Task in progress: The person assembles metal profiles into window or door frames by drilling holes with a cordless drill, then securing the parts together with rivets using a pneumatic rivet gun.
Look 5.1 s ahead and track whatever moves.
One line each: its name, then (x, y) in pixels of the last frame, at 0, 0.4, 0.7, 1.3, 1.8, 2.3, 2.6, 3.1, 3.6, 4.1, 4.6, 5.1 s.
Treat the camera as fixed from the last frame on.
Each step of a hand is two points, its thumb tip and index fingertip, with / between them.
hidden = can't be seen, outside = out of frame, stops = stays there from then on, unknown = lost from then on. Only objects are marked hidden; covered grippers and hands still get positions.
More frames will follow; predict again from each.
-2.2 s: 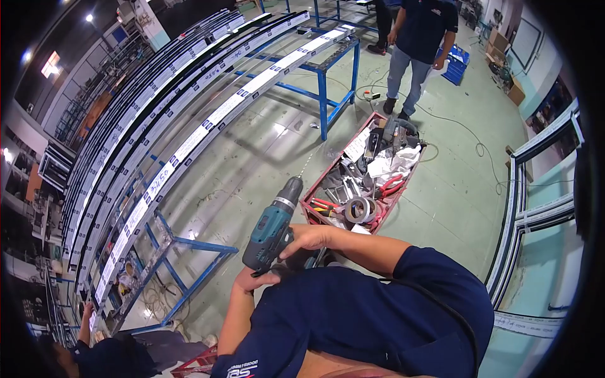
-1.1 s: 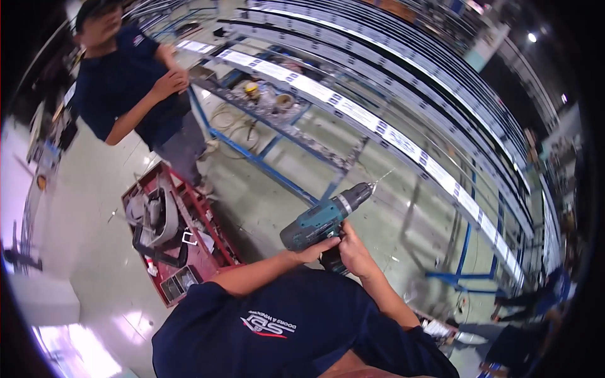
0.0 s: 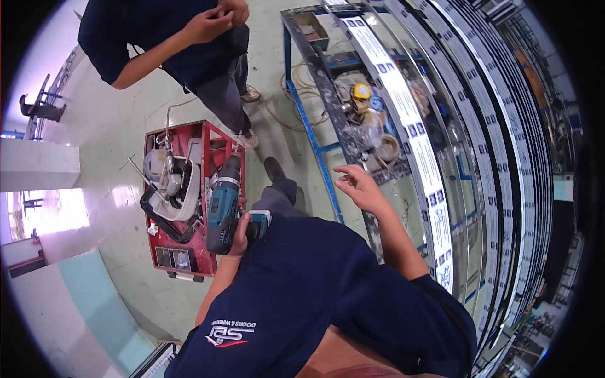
teal and black cordless drill: (224, 208) (197, 119) (211, 81) (245, 8) outside outside outside outside outside outside outside outside
short black aluminium profile offcut: hidden (344, 14) (344, 14) (344, 14) (344, 14) (350, 16) (347, 13) (348, 15) (362, 66) hidden hidden hidden
left hand: (246, 215)/(241, 202) (213, 122)/(215, 120) (219, 81)/(221, 76) (246, 18)/(250, 9) outside outside outside outside outside outside outside outside
right hand: (338, 184)/(337, 171) (313, 85)/(315, 77) (347, 37)/(354, 35) (350, 20)/(366, 16) (336, 7)/(367, 17) (337, 11)/(354, 20) (335, 9)/(351, 17) (335, 10)/(351, 22) (363, 58)/(359, 71) (358, 26)/(384, 38) (346, 3)/(377, 7) (346, 5)/(374, 11)

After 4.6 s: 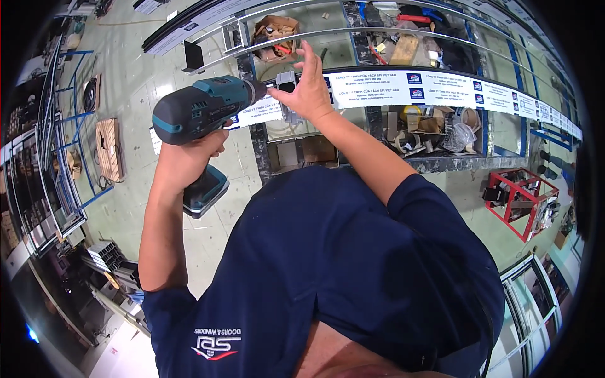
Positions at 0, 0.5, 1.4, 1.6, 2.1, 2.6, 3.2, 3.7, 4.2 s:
teal and black cordless drill: (206, 108) (206, 94) (211, 79) (217, 67) (226, 62) (242, 46) (247, 48) stops
left hand: (224, 133)/(226, 123) (225, 122)/(227, 109) (219, 113)/(228, 96) (224, 104)/(234, 89) (239, 91)/(242, 83) (248, 77)/(247, 73) (251, 78)/(245, 80) stops
right hand: (272, 91)/(306, 42) (274, 91)/(307, 48) (277, 92)/(312, 47) (282, 90)/(315, 49) (287, 85)/(317, 49) (315, 27)/outside (241, 30)/outside (241, 28)/outside (240, 26)/outside

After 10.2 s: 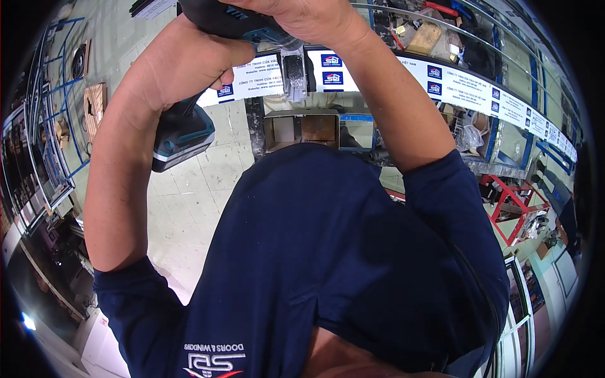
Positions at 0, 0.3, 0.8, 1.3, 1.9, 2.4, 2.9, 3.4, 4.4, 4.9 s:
teal and black cordless drill: (235, 21) (235, 20) (237, 21) (236, 22) (238, 26) (254, 42) (256, 35) (264, 34) (268, 33) (265, 38)
left hand: (247, 55)/(237, 65) (245, 56)/(238, 61) (245, 57)/(237, 62) (245, 57)/(238, 61) (254, 56)/(239, 69) (249, 50)/(257, 43) (263, 57)/(258, 50) (263, 58)/(256, 55) (267, 54)/(258, 49) (264, 57)/(254, 48)
right hand: outside outside outside outside (218, 0)/outside outside (257, 6)/outside (260, 2)/outside (269, 2)/outside (286, 3)/outside

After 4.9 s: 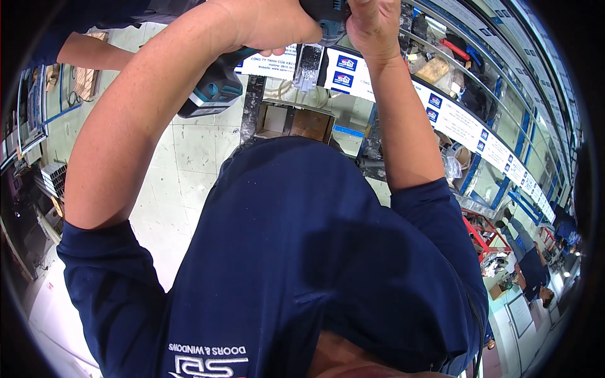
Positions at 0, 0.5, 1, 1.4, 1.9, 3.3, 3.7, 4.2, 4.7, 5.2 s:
right hand: outside outside outside outside outside (377, 13)/outside (359, 2)/outside (357, 3)/outside (380, 17)/outside (359, 2)/outside

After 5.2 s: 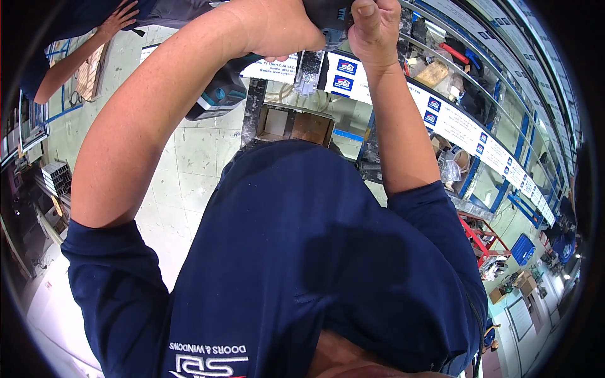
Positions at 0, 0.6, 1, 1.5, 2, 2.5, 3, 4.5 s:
teal and black cordless drill: (325, 18) (325, 17) (326, 17) (326, 17) (323, 18) (325, 17) (324, 18) (302, 13)
right hand: (357, 6)/outside (359, 7)/outside (358, 6)/outside (389, 30)/outside (359, 7)/outside (389, 32)/outside (357, 6)/outside outside

